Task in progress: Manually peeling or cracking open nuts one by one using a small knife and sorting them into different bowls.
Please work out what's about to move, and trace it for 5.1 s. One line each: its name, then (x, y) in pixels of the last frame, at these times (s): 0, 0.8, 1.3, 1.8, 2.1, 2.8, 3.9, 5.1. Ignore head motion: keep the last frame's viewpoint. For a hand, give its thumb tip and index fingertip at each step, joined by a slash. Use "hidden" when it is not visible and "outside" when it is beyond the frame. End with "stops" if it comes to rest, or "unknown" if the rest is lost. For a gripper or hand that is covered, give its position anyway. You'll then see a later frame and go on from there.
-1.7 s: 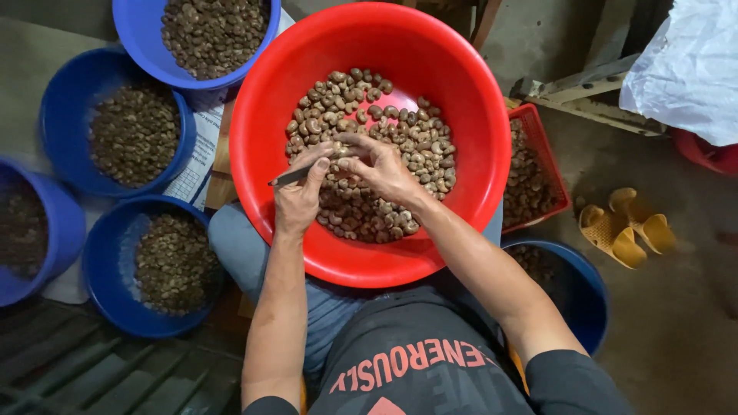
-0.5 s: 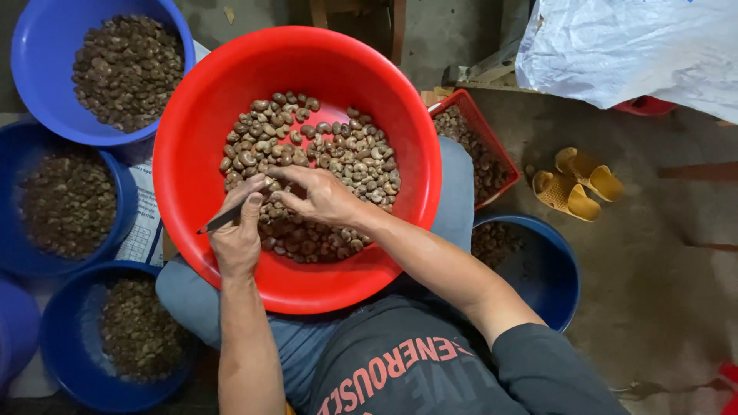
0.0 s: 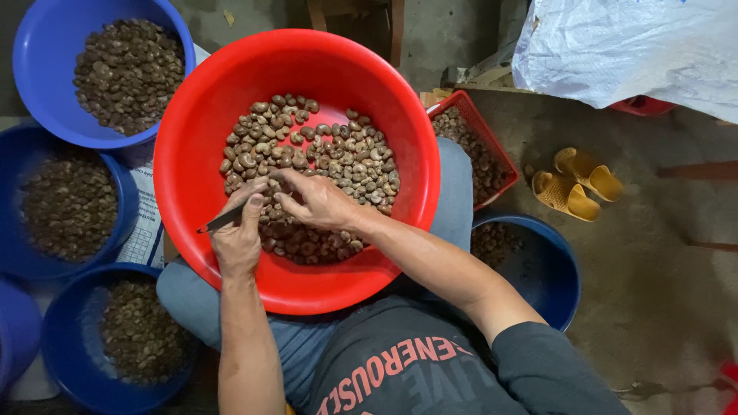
small dark knife: (227, 216) (223, 216) (219, 220) (225, 218) (222, 217) (247, 210) (255, 206) (225, 209)
right hand: (281, 198)/(270, 176) (279, 191)/(272, 179) (279, 191)/(274, 179) (279, 196)/(276, 184) (278, 197)/(276, 181) (489, 222)/(497, 219) (345, 129)/(342, 120) (272, 184)/(265, 172)

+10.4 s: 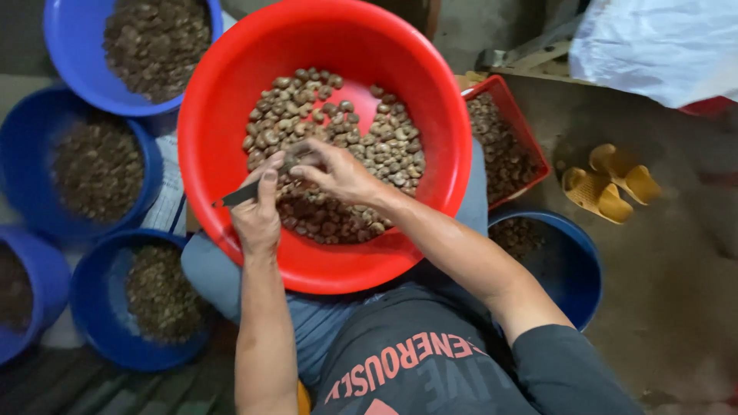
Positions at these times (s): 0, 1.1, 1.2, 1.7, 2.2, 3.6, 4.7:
small dark knife: (246, 193) (245, 196) (243, 196) (252, 195) (264, 193) (248, 195) (248, 193)
right hand: (296, 174)/(291, 157) (300, 169)/(291, 154) (303, 169)/(295, 154) (527, 148)/(537, 144) (528, 230)/(544, 227) (304, 161)/(299, 144) (302, 173)/(294, 143)

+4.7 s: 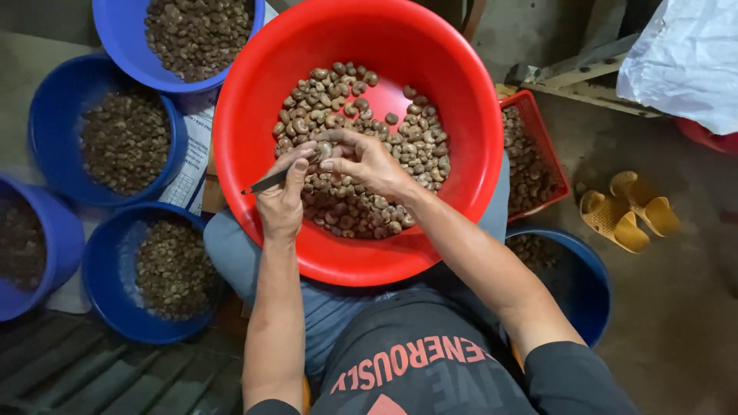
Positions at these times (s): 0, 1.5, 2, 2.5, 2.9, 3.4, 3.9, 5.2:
small dark knife: (272, 180) (278, 181) (276, 180) (271, 177) (276, 182) (274, 182) (266, 180) (289, 179)
brown cashew nut: (322, 151) (325, 157) (324, 158) (321, 156) (323, 147) (324, 154) (541, 162) hidden
right hand: (326, 166)/(321, 136) (323, 171)/(326, 146) (321, 169)/(327, 147) (323, 166)/(322, 142) (329, 149)/(314, 143) (327, 162)/(325, 144) (534, 165)/(553, 159) (351, 146)/(349, 136)

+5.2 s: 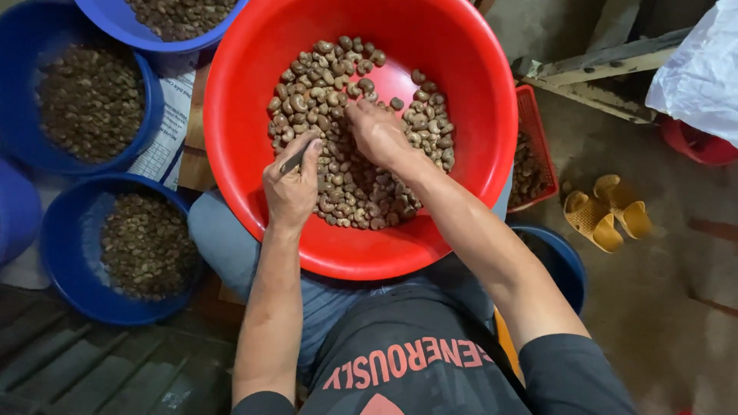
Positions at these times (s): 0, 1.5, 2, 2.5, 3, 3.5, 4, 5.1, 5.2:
small dark knife: (294, 159) (282, 162) (278, 165) (273, 163) (279, 163) (278, 160) (288, 166) (301, 163) (293, 164)
right hand: (354, 128)/(353, 117) (334, 144)/(331, 116) (338, 142)/(328, 118) (334, 149)/(325, 124) (330, 149)/(328, 121) (349, 129)/(341, 125) (548, 191)/(558, 199) (384, 129)/(384, 122) (359, 134)/(362, 121)

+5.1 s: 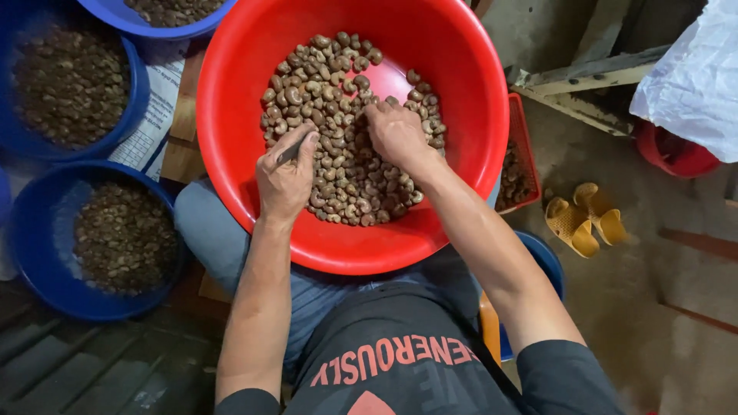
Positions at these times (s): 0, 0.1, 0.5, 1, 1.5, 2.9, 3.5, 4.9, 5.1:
small dark knife: (291, 151) (283, 152) (276, 153) (278, 157) (274, 155) (284, 156) (301, 156) (290, 160) (282, 158)
brown cashew nut: hidden (348, 118) (333, 131) (329, 136) (330, 138) (517, 146) hidden hidden hidden
right hand: (374, 123)/(375, 116) (350, 126)/(353, 113) (337, 135)/(332, 116) (331, 146)/(332, 119) (334, 147)/(337, 121) (508, 149)/(527, 142) (530, 205)/(545, 206) (338, 131)/(329, 112) (328, 140)/(324, 116)

